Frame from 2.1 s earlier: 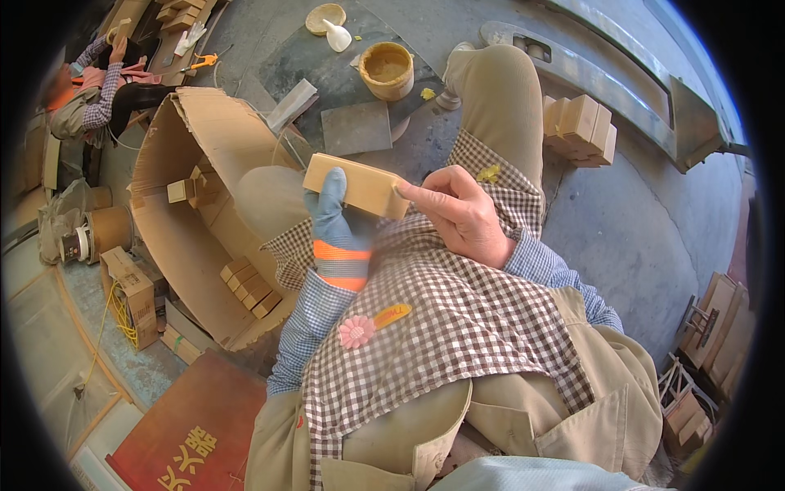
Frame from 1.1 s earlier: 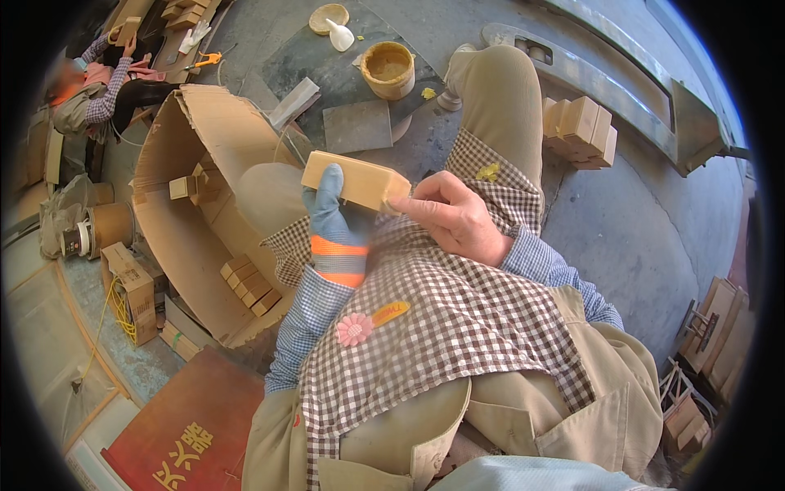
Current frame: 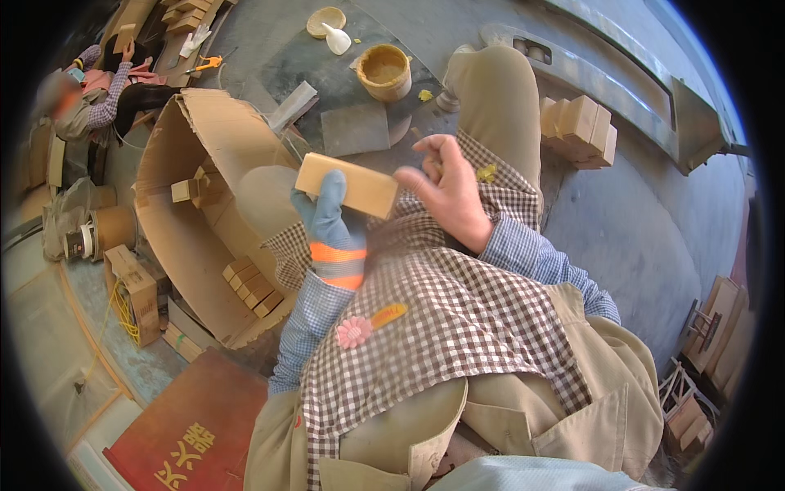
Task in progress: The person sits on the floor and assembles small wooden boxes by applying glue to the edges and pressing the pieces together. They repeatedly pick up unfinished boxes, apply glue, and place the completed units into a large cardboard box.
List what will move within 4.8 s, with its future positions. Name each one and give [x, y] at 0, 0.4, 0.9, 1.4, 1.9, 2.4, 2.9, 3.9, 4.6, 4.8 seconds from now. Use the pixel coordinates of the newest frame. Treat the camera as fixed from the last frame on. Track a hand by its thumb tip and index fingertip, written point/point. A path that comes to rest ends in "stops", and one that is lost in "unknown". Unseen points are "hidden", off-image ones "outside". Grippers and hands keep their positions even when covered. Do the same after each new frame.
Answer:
small wooden box: [348, 187] [303, 191] [312, 199] [330, 183] [313, 207] [307, 197] [369, 171] [366, 201] [365, 190] [367, 199]
grey sandpaper pad: [355, 129] [351, 128] [328, 163] [340, 208] [389, 139] [346, 134] [352, 131] stops
small metal scraper blade: hidden [347, 162] [370, 180] [382, 255] [405, 185] [350, 145] hidden hidden hidden [399, 135]
left hand: [331, 176]/[314, 168] [279, 183]/[274, 177] [285, 185]/[293, 171] [327, 186]/[358, 173] [283, 185]/[297, 175] [279, 178]/[289, 169] [388, 194]/[342, 149] [377, 218]/[323, 175] [374, 205]/[326, 154] [379, 218]/[328, 160]
right hand: [399, 175]/[421, 151] [370, 168]/[362, 152] [381, 168]/[340, 158] [394, 229]/[351, 229] [412, 171]/[379, 161] [351, 154]/[355, 137] [382, 147]/[355, 175] [372, 170]/[365, 207] [378, 168]/[373, 198] [408, 146]/[399, 144]

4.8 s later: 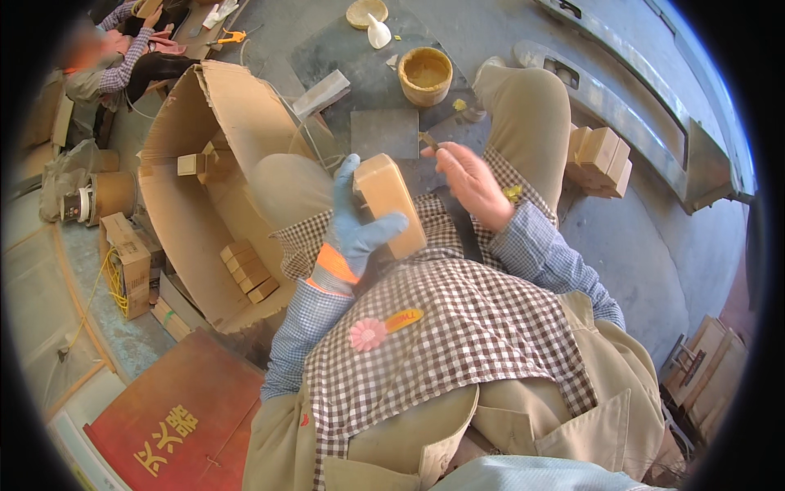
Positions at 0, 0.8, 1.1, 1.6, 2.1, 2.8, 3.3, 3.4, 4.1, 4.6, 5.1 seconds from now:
small wooden box: [390, 204] [401, 170] [394, 174] [380, 180] [354, 179] [224, 203] [286, 226] [284, 229] [247, 206] [242, 210] [264, 234]
grey sandpaper pad: [384, 134] [384, 134] [384, 134] [384, 134] [384, 134] [383, 136] [392, 175] [389, 173] [404, 158] [372, 152] [372, 152]
small metal scraper blade: [429, 142] [442, 174] [437, 168] [430, 159] [422, 151] [420, 187] [418, 214] [411, 216] [414, 181] [398, 130] [410, 159]
left hand: [401, 224]/[354, 157] [407, 222]/[368, 158] [408, 224]/[370, 159] [407, 222]/[369, 158] [396, 221]/[357, 166] [389, 227]/[344, 169] [402, 232]/[375, 171] [400, 232]/[377, 170] [380, 225]/[345, 171] [336, 194]/[326, 164] [359, 194]/[340, 163]
right hand: [437, 155]/[426, 152] [446, 192]/[415, 174] [444, 187]/[414, 168] [440, 193]/[410, 171] [449, 172]/[427, 146] [409, 147]/[391, 132] [431, 195]/[390, 182] [427, 196]/[387, 184] [439, 169]/[404, 155] [386, 143]/[390, 133] [393, 187]/[380, 176]

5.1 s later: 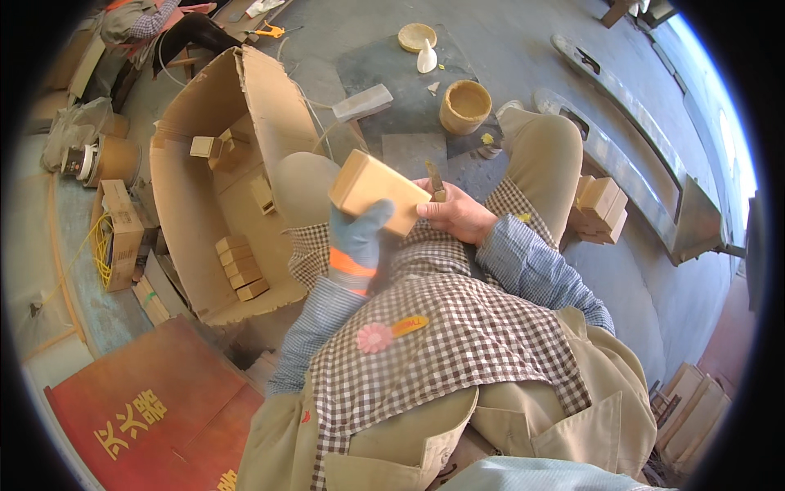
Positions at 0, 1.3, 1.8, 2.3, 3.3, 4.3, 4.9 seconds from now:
small wooden box: [379, 193] [161, 269] [236, 236] [264, 201] [258, 210] stops
small wooden box: [232, 243] [232, 243] [232, 243] [232, 243] [238, 249] [368, 230] [423, 216]
small metal scraper blade: [435, 180] [455, 164] [454, 174] [441, 183] [401, 180] [445, 204] [465, 207]
left hand: [388, 203]/[370, 171] [257, 265]/[233, 225] [301, 233]/[307, 235] [314, 216]/[322, 223] [262, 263]/[251, 256] [376, 250]/[319, 194] [403, 230]/[358, 175]
right hand: [418, 204]/[402, 192] [443, 179]/[432, 181] [442, 183]/[432, 188] [430, 188]/[422, 192] [390, 195]/[394, 202] [416, 217]/[405, 207] [446, 226]/[428, 201]

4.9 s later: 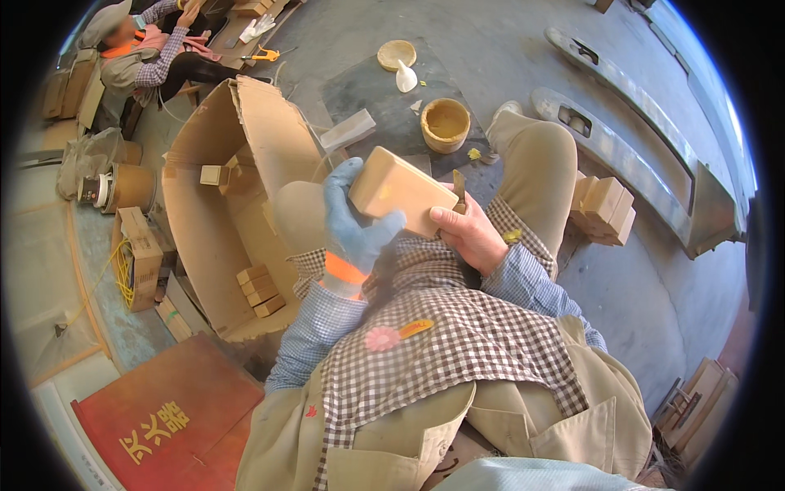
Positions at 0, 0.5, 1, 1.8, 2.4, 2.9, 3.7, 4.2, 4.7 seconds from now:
small wooden box: [402, 194] [434, 199] [497, 205] [635, 258] [621, 224] hidden hidden hidden hidden
small wooden box: [253, 274] [253, 274] [253, 274] [253, 274] [253, 274] [253, 274] [268, 282] [279, 265] [301, 209]
small metal scraper blade: [459, 190] [478, 187] [508, 216] hidden hidden hidden hidden hidden [452, 181]
left hand: [400, 214]/[357, 167] [415, 228]/[381, 180] [438, 225]/[429, 192] [546, 217]/[562, 159] [464, 164]/[458, 117] [242, 281]/[234, 283] [276, 289]/[252, 289] [286, 266]/[272, 263] [290, 232]/[264, 192]
right hand: [439, 208]/[425, 187] [452, 210]/[443, 173] [479, 226]/[503, 181] [610, 270]/[620, 269] [621, 235]/[620, 243] [669, 220]/[665, 228] [726, 153]/[731, 166] [682, 120]/[690, 135] [431, 176]/[420, 181]

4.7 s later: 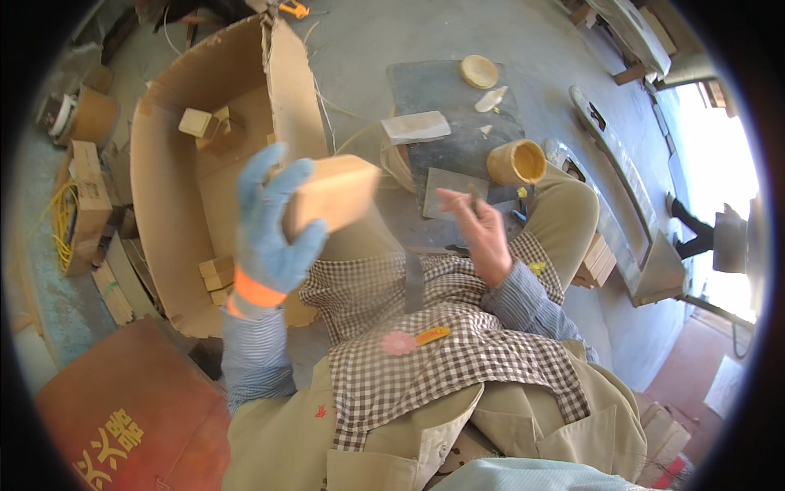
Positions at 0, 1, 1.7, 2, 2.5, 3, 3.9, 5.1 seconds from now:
small wooden box: [331, 196] [466, 214] [464, 234] [474, 243] [466, 239] [472, 246] [473, 246] [476, 262]
small metal scraper blade: [475, 206] [483, 184] [532, 222] [524, 227] [556, 244] [528, 246] [545, 244] [537, 261]
left hand: [315, 220]/[303, 168] [496, 239]/[488, 194] [474, 250]/[481, 217] [477, 254]/[490, 224] [472, 257]/[477, 226] [477, 262]/[486, 233] [479, 266]/[482, 233] [483, 285]/[490, 249]
right hand: [459, 196]/[441, 195] [473, 187]/[456, 182] [514, 219]/[504, 209] [503, 235]/[503, 224] [538, 240]/[539, 238] [520, 249]/[519, 241] [527, 250]/[528, 248] [531, 271]/[532, 253]

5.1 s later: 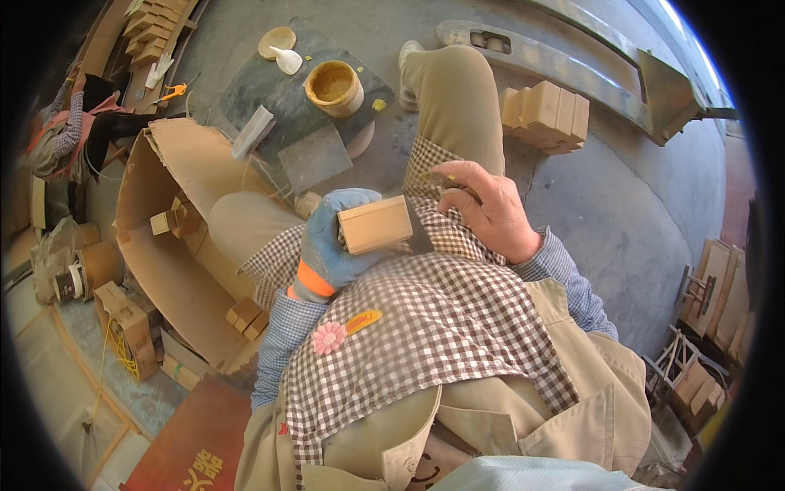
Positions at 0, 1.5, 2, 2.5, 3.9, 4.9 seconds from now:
right hand: [451, 199]/[437, 177] [434, 218]/[415, 202] [421, 219]/[403, 203] [426, 213]/[408, 198] [431, 213]/[402, 195] [418, 217]/[393, 200]

